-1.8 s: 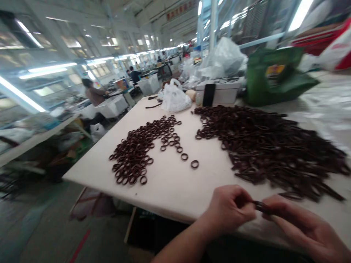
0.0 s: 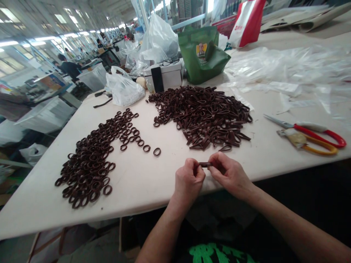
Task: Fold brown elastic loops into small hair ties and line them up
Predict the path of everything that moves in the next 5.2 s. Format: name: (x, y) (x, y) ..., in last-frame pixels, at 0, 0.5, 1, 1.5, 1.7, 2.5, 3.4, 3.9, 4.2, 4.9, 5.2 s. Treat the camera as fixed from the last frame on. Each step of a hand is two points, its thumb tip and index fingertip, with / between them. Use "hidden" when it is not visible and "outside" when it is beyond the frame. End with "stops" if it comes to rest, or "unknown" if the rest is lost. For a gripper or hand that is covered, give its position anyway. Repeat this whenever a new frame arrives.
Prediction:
brown elastic loop: (205, 164) (178, 142) (178, 142) (178, 142) (178, 142) (178, 142) (178, 142) (179, 140) hidden hidden hidden
brown elastic loop: (225, 148) (222, 150) (217, 171) (214, 169) (212, 168) (210, 170) (197, 162) (156, 135) hidden hidden hidden
left hand: (196, 167)/(197, 167) (190, 159)/(190, 161) (218, 173)/(214, 174) (216, 169)/(212, 173) (213, 167)/(209, 173) (203, 170)/(206, 170) (189, 163)/(190, 160) (180, 141)/(181, 137) (151, 135)/(153, 137) (152, 125)/(152, 125) (142, 121)/(138, 115)
right hand: (210, 165)/(211, 166) (226, 149)/(222, 150) (218, 167)/(219, 171) (212, 172)/(211, 156) (213, 171)/(211, 165) (215, 172)/(218, 179) (209, 169)/(208, 166) (208, 169)/(204, 169) stops

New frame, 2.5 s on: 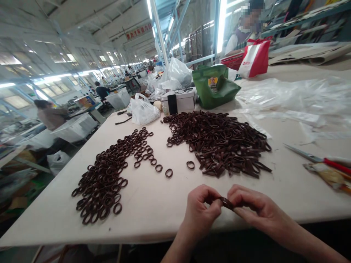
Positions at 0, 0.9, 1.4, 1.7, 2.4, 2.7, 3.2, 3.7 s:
brown elastic loop: (226, 202) (211, 190) (169, 156) hidden hidden hidden hidden hidden
left hand: (218, 202)/(221, 202) (202, 190)/(203, 188) (193, 165)/(193, 161) (164, 155)/(165, 157) (166, 145)/(165, 145) (156, 140)/(153, 135) (194, 140)/(191, 136) (176, 157)/(178, 155)
right hand: (233, 206)/(236, 215) (224, 201)/(223, 197) (224, 201)/(219, 200) (224, 202)/(219, 201) stops

